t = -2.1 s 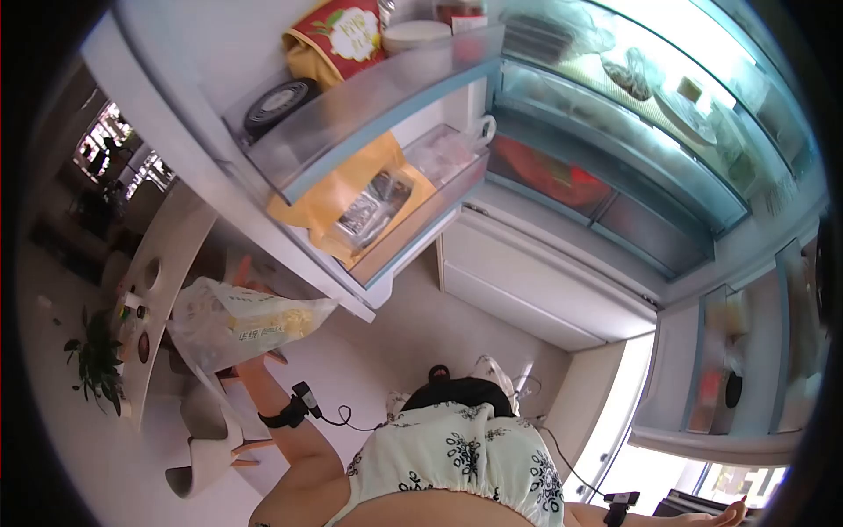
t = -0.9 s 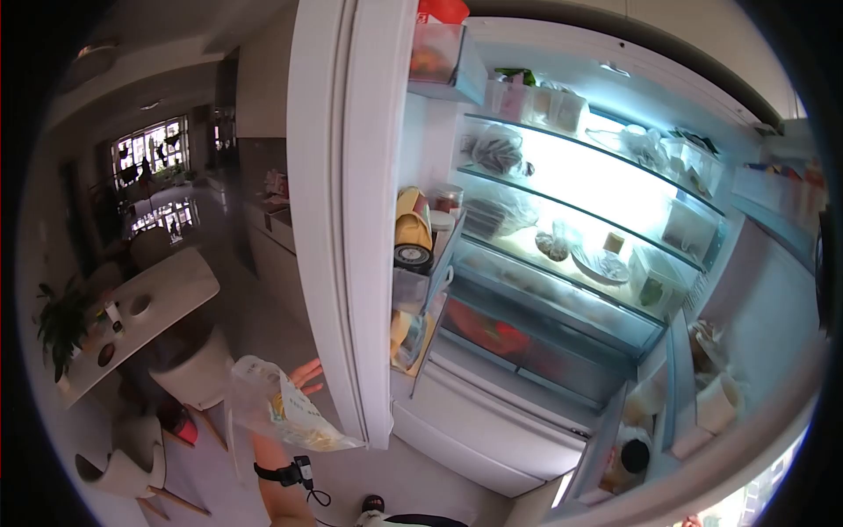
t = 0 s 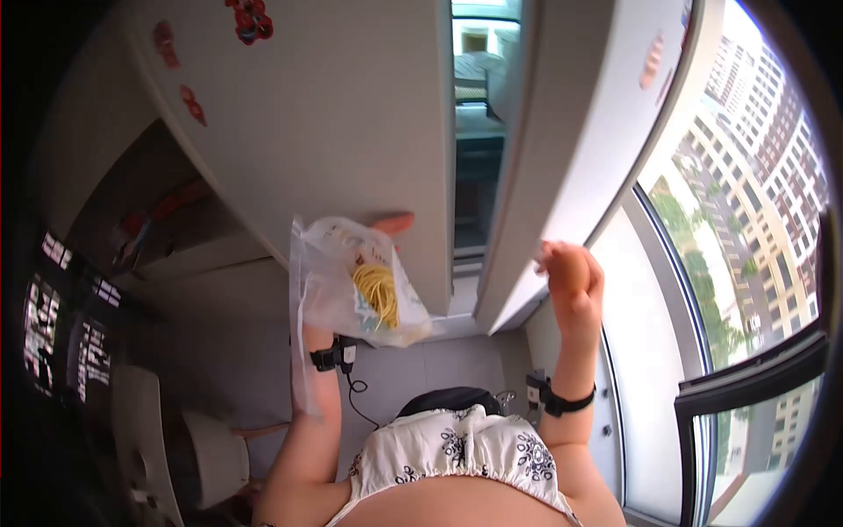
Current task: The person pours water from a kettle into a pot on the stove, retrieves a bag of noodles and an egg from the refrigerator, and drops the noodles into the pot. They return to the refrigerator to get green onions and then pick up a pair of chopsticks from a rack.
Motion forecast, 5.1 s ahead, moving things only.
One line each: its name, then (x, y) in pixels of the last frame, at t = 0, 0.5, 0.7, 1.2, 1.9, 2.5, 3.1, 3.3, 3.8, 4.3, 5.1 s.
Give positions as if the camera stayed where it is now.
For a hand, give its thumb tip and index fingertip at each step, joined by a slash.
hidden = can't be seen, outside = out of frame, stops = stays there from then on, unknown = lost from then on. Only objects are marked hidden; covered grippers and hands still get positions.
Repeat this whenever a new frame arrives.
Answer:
clear plastic noodle bag with green print: (358, 286) (406, 204) (395, 185) (427, 206) (536, 328) outside hidden hidden hidden hidden hidden
brown egg: (568, 270) (474, 174) (459, 163) (521, 252) outside hidden hidden hidden hidden hidden hidden
white right-hinged refrigerator door: (580, 132) (563, 127) (553, 136) (539, 153) (539, 153) hidden hidden hidden hidden hidden hidden
left hand: (353, 249)/(390, 231) (378, 193)/(398, 171) (385, 194)/(399, 166) (416, 229)/(433, 187) (511, 347)/(517, 329) outside unknown
right hand: (581, 299)/(551, 245) (471, 179)/(465, 159) (452, 168)/(454, 153) (513, 263)/(516, 241) outside unknown

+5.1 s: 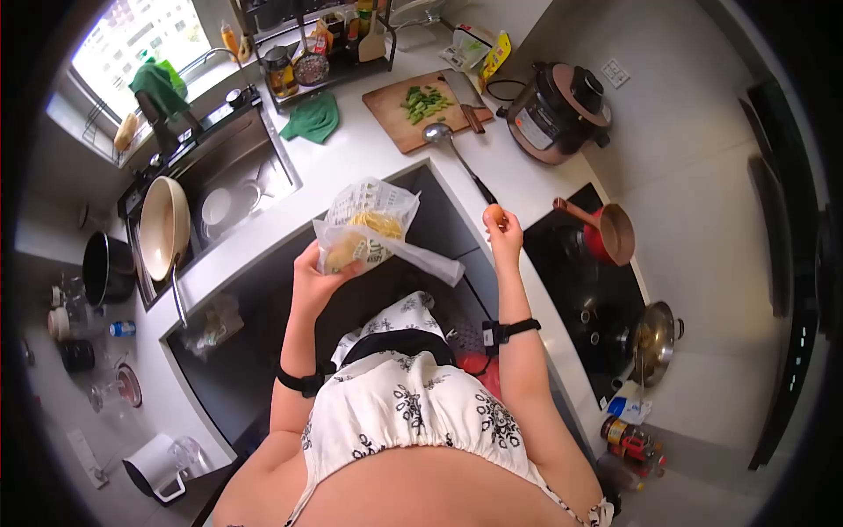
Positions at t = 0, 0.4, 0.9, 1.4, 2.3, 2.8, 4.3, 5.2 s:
clear plastic noodle bag with green print: (366, 229) (396, 168) (406, 128) (406, 128) (445, 143) (515, 162) (590, 208) (540, 164)
brown egg: (494, 215) (496, 145) (495, 139) (496, 138) (504, 137) stops
coiled bundle of yellow noodles: hidden hidden hidden hidden hidden hidden (686, 207) (607, 218)
left hand: (358, 267)/(350, 246) (389, 194)/(380, 181) (394, 143)/(388, 134) (390, 140)/(386, 130) (435, 136)/(441, 123) (487, 152)/(509, 153) (559, 209)/(569, 195) (512, 171)/(513, 155)
right hand: (485, 212)/(494, 210) (489, 143)/(501, 144) (488, 137)/(499, 139) (489, 138)/(504, 143) (493, 92)/(489, 77) (540, 171)/(531, 153) (693, 224)/(691, 219) (640, 229)/(641, 229)

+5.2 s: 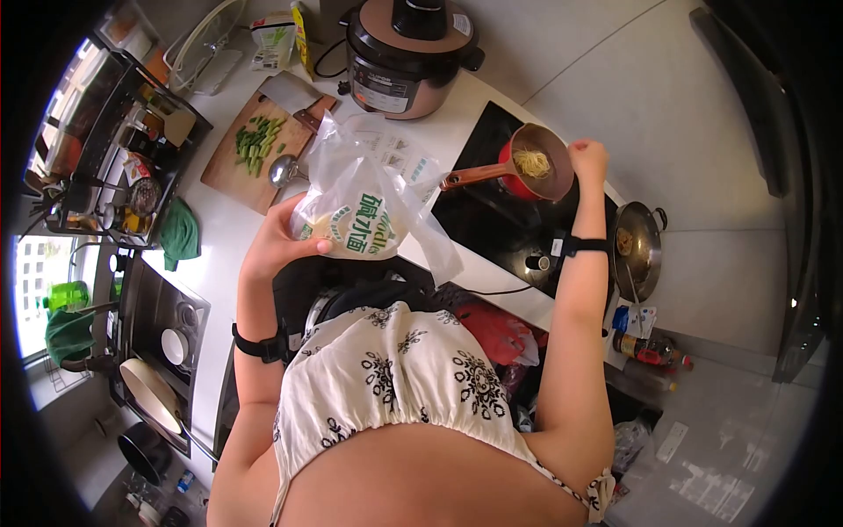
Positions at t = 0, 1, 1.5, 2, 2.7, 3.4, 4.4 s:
clear plastic noodle bag with green print: (369, 195) (418, 218) (426, 227) (429, 232) (418, 242) (404, 238) (422, 237)
left hand: (330, 246)/(331, 203) (370, 239)/(372, 167) (376, 244)/(382, 193) (386, 244)/(392, 199) (368, 249)/(381, 216) (352, 249)/(367, 219) (379, 252)/(387, 217)
right hand: (573, 147)/(574, 145) (406, 230)/(408, 188) (436, 229)/(432, 192) (455, 235)/(454, 193) (403, 232)/(391, 219) (382, 257)/(364, 216) (397, 235)/(386, 206)

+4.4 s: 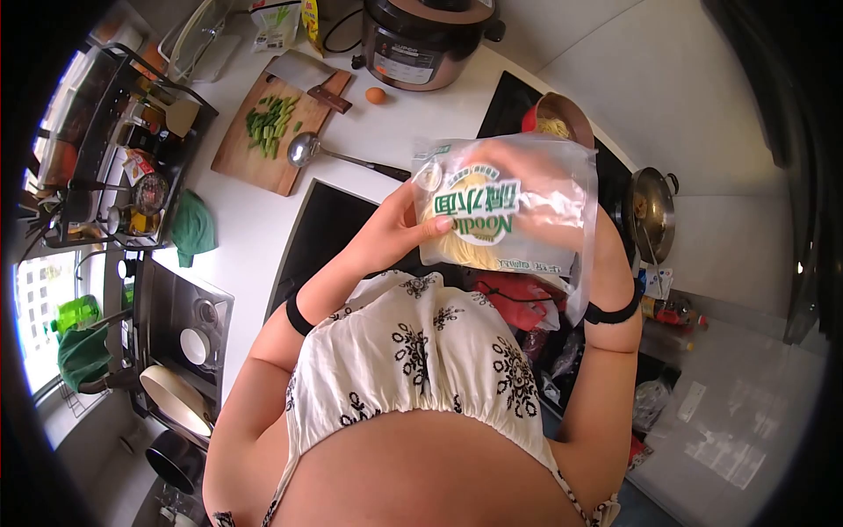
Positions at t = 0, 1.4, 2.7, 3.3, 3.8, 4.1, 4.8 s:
clear plastic noodle bag with green print: (498, 206) (484, 192) (502, 234) (503, 240) (515, 250) (521, 244) (535, 276)
left hand: (454, 224)/(451, 185) (441, 215)/(442, 154) (487, 267)/(488, 177) (493, 261)/(479, 196) (504, 270)/(491, 217) (516, 273)/(502, 212) (528, 279)/(525, 236)
right hand: (481, 204)/(468, 170) (483, 178)/(501, 158) (510, 246)/(503, 213) (529, 235)/(517, 222) (552, 251)/(541, 241) (544, 242)/(535, 227) (560, 284)/(553, 263)

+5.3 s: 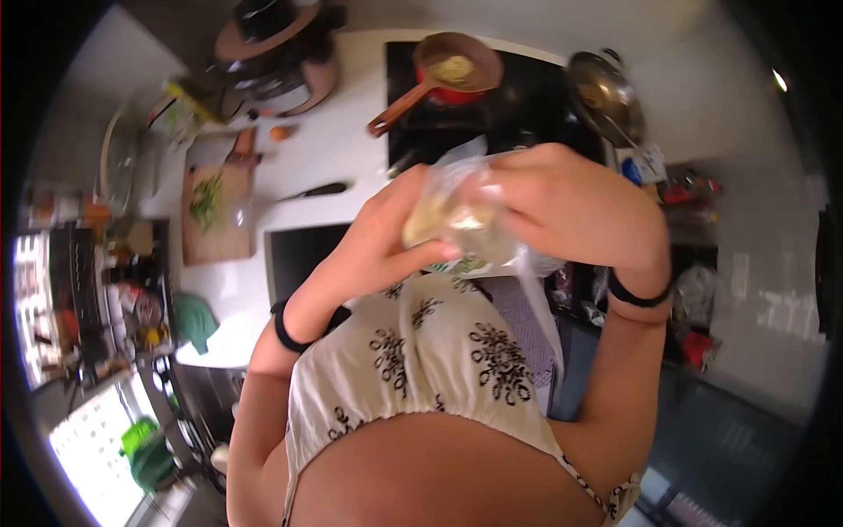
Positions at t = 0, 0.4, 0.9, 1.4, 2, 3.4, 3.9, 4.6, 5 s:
clear plastic noodle bag with green print: (468, 221) (461, 253) (509, 259) (522, 231) (463, 183) (416, 232) (522, 295) (617, 371) (636, 352)
small bunch of yellow noodle strands: hidden hidden (611, 263) (634, 234) (601, 116) (450, 73) hidden hidden hidden
left hand: (456, 248)/(444, 191) (461, 243)/(455, 213) (500, 247)/(504, 212) (495, 239)/(494, 196) (442, 205)/(418, 152) (419, 267)/(368, 182) (523, 273)/(520, 269) (633, 354)/(631, 352) (645, 324)/(644, 317)
right hand: (501, 211)/(485, 198) (517, 240)/(512, 226) (569, 262)/(572, 248) (606, 214)/(613, 207) (619, 86)/(621, 71) (455, 303)/(459, 169) (569, 295)/(559, 285) (634, 382)/(629, 378) (645, 377)/(652, 369)

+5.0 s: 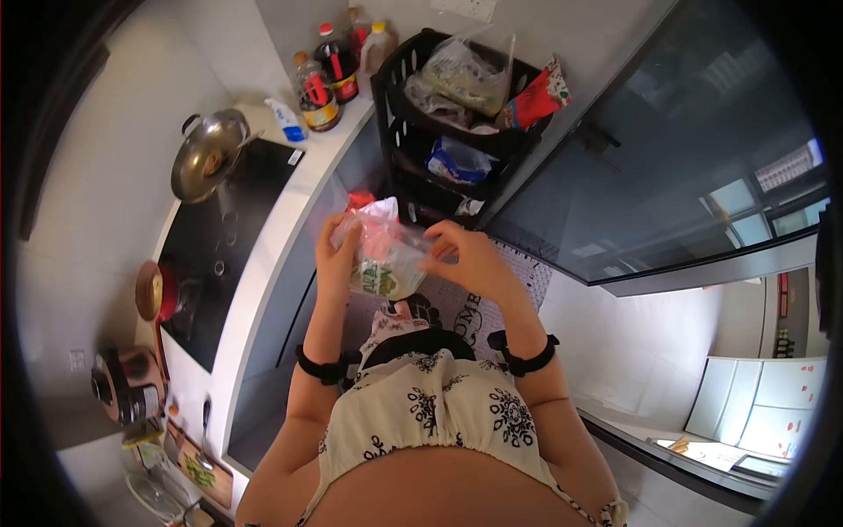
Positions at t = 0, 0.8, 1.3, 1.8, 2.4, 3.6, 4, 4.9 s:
clear plastic noodle bag with green print: (385, 257) (359, 205) (372, 219) (375, 215) (370, 221) (367, 226) (375, 221) (372, 218)
left hand: (355, 226)/(356, 219) (342, 177)/(337, 201) (335, 194)/(343, 214) (341, 192)/(350, 212) (335, 198)/(342, 217) stops
right hand: (429, 255)/(438, 229) (482, 65)/(482, 66) (478, 88)/(479, 89) (483, 90)/(485, 89) (482, 86)/(484, 87) (492, 84)/(494, 84) (486, 85)/(488, 84) (484, 73)/(485, 69)

